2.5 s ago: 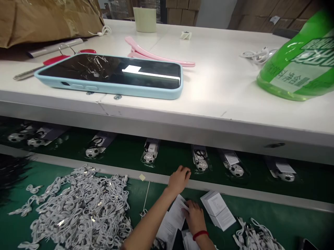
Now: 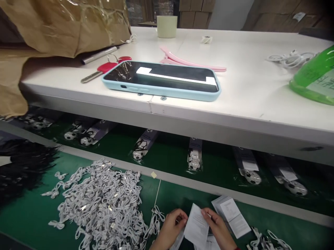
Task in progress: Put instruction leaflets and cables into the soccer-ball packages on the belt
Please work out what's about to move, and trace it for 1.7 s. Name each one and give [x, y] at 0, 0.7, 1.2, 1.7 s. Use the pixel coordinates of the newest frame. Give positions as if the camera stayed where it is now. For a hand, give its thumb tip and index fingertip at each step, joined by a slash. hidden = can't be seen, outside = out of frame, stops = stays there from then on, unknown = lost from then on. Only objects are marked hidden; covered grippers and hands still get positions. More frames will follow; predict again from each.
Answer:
white folded instruction leaflet: [197, 226] [209, 189] [213, 159] [219, 159]
coiled white cable: [158, 214] [158, 213] [164, 196] [164, 148]
left hand: [186, 220]/[188, 220] [147, 219]/[156, 208] [158, 198]/[159, 201] [162, 153]/[162, 154]
right hand: [202, 210]/[201, 217] [218, 193]/[216, 181] [218, 168]/[212, 163] [193, 219]/[193, 207]

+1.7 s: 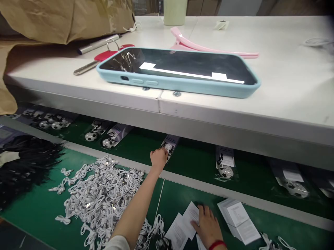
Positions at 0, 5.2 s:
white folded instruction leaflet: [191, 218] [177, 234]
left hand: [166, 152]/[166, 153] outside
right hand: [198, 221]/[198, 208] outside/[180, 220]

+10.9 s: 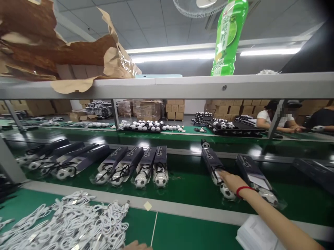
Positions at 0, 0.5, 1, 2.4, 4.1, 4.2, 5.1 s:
coiled white cable: hidden outside [173, 169] hidden hidden hidden hidden
white folded instruction leaflet: hidden hidden hidden outside [203, 177] [212, 188] [212, 188]

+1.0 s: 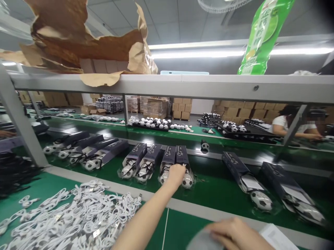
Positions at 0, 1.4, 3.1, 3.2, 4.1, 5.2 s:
white folded instruction leaflet: hidden outside [227, 177] [248, 189] stops
white folded instruction leaflet: hidden hidden outside outside outside [236, 187]
left hand: [182, 171]/[184, 172] [173, 247]/outside unknown

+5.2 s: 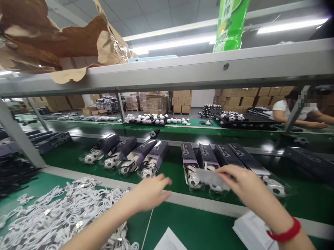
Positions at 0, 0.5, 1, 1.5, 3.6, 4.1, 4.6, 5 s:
white folded instruction leaflet: [211, 178] [219, 172] [234, 176] [234, 176] hidden hidden hidden hidden
coiled white cable: hidden hidden outside [148, 229] hidden hidden hidden hidden
white folded instruction leaflet: [170, 241] [170, 241] [170, 241] [167, 247] [248, 190] [252, 187] [258, 182] [265, 177]
coiled white cable: hidden hidden hidden hidden hidden [125, 239] [171, 229] [192, 213]
coiled white cable: hidden hidden hidden hidden hidden hidden [162, 242] [176, 230]
right hand: [221, 175]/[215, 175] [236, 179]/[228, 181] [208, 198]/[203, 188] outside/[176, 234] [244, 174]/[243, 177] unknown

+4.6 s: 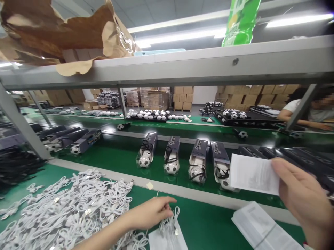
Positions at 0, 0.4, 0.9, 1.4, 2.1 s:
white folded instruction leaflet: [258, 176] [266, 171] [294, 170] [249, 170] [265, 174]
coiled white cable: [174, 217] [194, 203] [237, 171] hidden hidden
coiled white cable: [166, 228] [179, 218] stops
left hand: [176, 210]/[178, 201] [196, 186]/[199, 194] [240, 162]/[241, 165] [222, 154]/[221, 155] [186, 200]/[187, 195]

